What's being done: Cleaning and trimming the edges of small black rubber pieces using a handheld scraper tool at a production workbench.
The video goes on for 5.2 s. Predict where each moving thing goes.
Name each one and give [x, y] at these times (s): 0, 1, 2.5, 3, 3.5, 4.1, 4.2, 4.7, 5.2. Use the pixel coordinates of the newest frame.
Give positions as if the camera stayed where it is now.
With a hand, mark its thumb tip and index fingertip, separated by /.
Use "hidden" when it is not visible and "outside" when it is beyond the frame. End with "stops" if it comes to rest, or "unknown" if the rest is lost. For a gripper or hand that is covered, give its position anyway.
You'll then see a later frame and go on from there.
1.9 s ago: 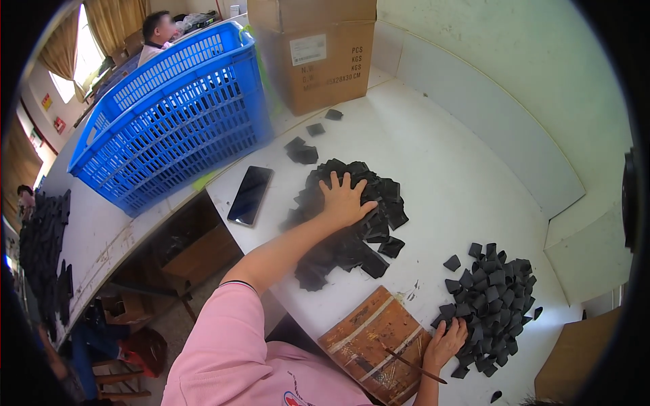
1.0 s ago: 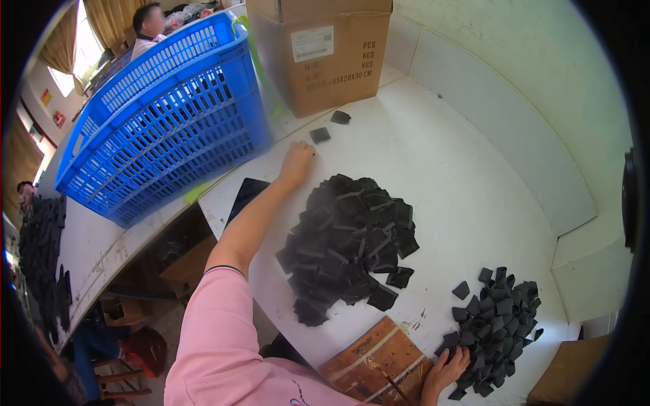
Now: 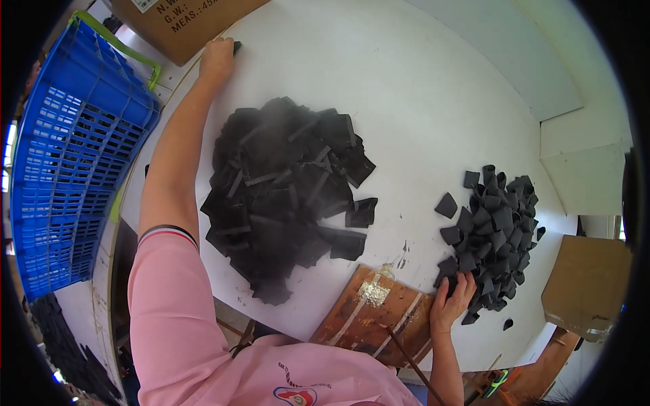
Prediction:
black rubber piece: [236, 47] [246, 82] stops
handful of flat black rubber pieces: hidden [256, 277] [365, 326] [397, 363] [398, 373] stops
pile of opened black rubber pieces: [494, 238] [494, 238] [498, 246] [516, 219] stops
left hand: [224, 53]/[229, 47] [284, 247]/[271, 226] [358, 316]/[370, 298] [360, 328]/[366, 302] [355, 297]/[358, 293] [366, 361]/[366, 351] [372, 373]/[370, 362] [377, 363]/[375, 362] [377, 365]/[379, 366]
right hand: [448, 282]/[459, 273] [454, 261]/[464, 254] [430, 262]/[441, 245] [502, 235]/[513, 222] [414, 351]/[414, 348] [369, 368]/[378, 367] [375, 366]/[383, 368] [382, 365]/[387, 365] [384, 370]/[393, 370]

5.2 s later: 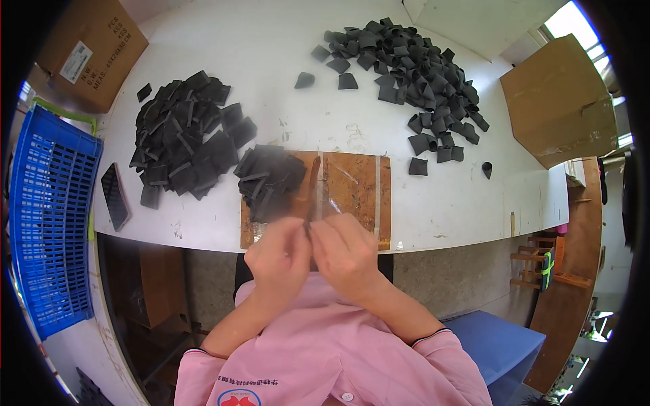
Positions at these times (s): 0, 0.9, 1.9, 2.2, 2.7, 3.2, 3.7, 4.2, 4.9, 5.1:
black rubber piece: [308, 229] [315, 183] [291, 160] [294, 173] hidden hidden hidden hidden hidden hidden
black rubber piece: hidden hidden hidden hidden hidden hidden [298, 219] [312, 236] [315, 219] [318, 212]
left hand: [298, 229]/[298, 227] [285, 170]/[297, 153] [244, 151]/[263, 155] [256, 165]/[266, 170] [265, 145]/[260, 130] [247, 127]/[242, 125] [285, 200]/[285, 193] [288, 226]/[305, 211] [304, 224]/[307, 220] [304, 219]/[300, 208]
right hand: [315, 235]/[317, 225] [322, 152]/[324, 180] [322, 177]/[330, 156] [324, 184]/[326, 171] [358, 185]/[348, 190] [343, 213]/[337, 220] [312, 223]/[315, 212] [329, 236]/[332, 228] [320, 228]/[324, 218] [323, 214]/[325, 207]

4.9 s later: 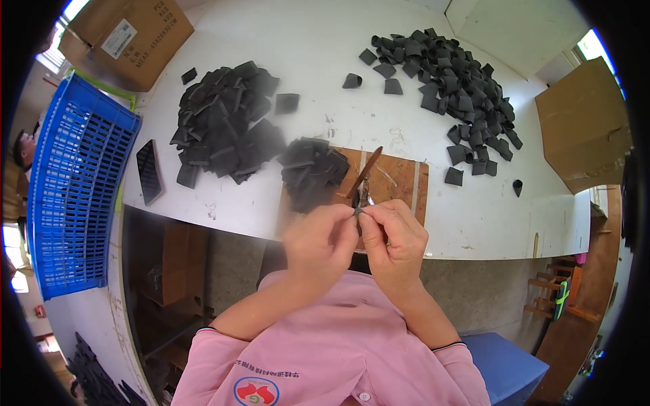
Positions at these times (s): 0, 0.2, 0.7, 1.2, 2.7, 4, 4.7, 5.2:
black rubber piece: [357, 211] [360, 206] [366, 186] [367, 167] [353, 167] hidden hidden hidden
black rubber piece: [287, 103] [287, 103] [287, 103] [287, 103] [287, 103] [327, 189] [358, 213] [356, 198]
left hand: [346, 215]/[350, 212] [347, 210]/[344, 199] [337, 171]/[345, 150] [354, 149]/[357, 114] [328, 162]/[333, 154] [317, 178]/[307, 181] [341, 218]/[340, 216] [343, 207]/[339, 196]
right hand: [361, 221]/[366, 211] [363, 209]/[367, 202] [391, 161]/[385, 187] [387, 158]/[392, 150] [356, 177]/[366, 162] [349, 217]/[352, 211] [378, 212]/[383, 207] [365, 205]/[367, 196]

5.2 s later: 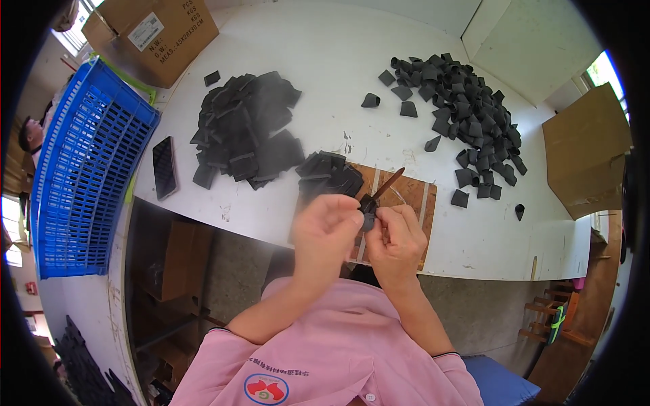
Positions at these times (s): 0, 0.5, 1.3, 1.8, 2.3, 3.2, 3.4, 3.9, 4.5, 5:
black rubber piece: [368, 213] [379, 206] [373, 178] [362, 164] [377, 174] [460, 94] hidden hidden hidden hidden
black rubber piece: hidden hidden hidden hidden hidden hidden [320, 208] [351, 232] [356, 224] [359, 229]
left hand: [356, 220]/[353, 209] [350, 199]/[359, 178] [361, 165]/[356, 134] [332, 152]/[343, 153] [364, 169]/[373, 150] [327, 187]/[327, 172] [321, 214]/[317, 202] [337, 240]/[338, 232] [343, 233]/[342, 231] [346, 230]/[347, 212]
right hand: [376, 220]/[379, 211] [399, 182]/[389, 204] [384, 163]/[379, 180] [381, 187]/[395, 177] [386, 190]/[399, 189] [439, 138]/[428, 145] [399, 198]/[387, 201] [358, 223]/[345, 231] [365, 229]/[373, 224] [366, 228]/[369, 223]

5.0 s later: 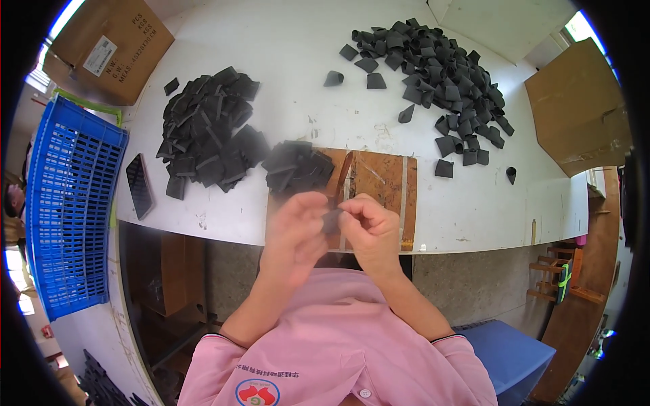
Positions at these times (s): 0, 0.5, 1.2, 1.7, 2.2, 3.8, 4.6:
black rubber piece: [332, 219] [335, 184] [326, 163] [322, 166] hidden hidden hidden
black rubber piece: hidden hidden hidden hidden [287, 156] [335, 170] [316, 160]
left hand: [317, 223]/[316, 203] [300, 166]/[317, 141] [297, 145]/[305, 146] [292, 162]/[299, 166] [284, 172]/[282, 156] [299, 163]/[326, 139] [281, 157]/[291, 152]
right hand: [341, 216]/[344, 211] [363, 144]/[357, 170] [328, 186]/[353, 153] [339, 173]/[349, 165] [370, 183]/[359, 187] [347, 143]/[348, 173] [338, 174]/[350, 159]

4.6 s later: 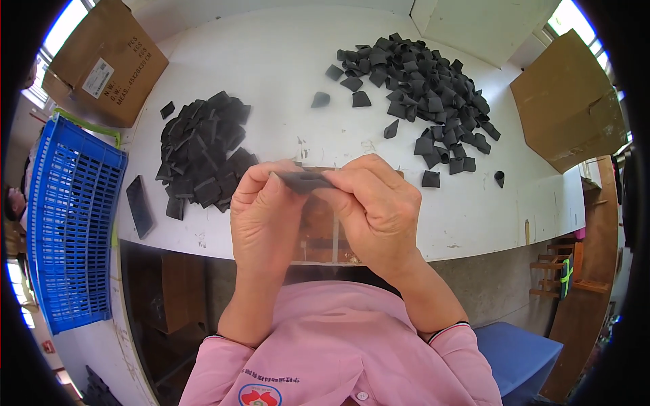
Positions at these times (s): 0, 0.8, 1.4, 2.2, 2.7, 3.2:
black rubber piece: [304, 181] [312, 181] [370, 111] [352, 107] stops
black rubber piece: hidden hidden [277, 183] [311, 224] [321, 223] [321, 188]
left hand: [269, 181]/[279, 175] [297, 178]/[298, 175] [279, 192]/[272, 184] [300, 223]/[298, 220] [298, 212]/[295, 196] [310, 183]/[307, 157]
right hand: [324, 194]/[333, 180] [317, 197]/[328, 190] [361, 176]/[355, 178] [322, 222]/[324, 218] [334, 209]/[334, 230] [336, 168]/[339, 171]

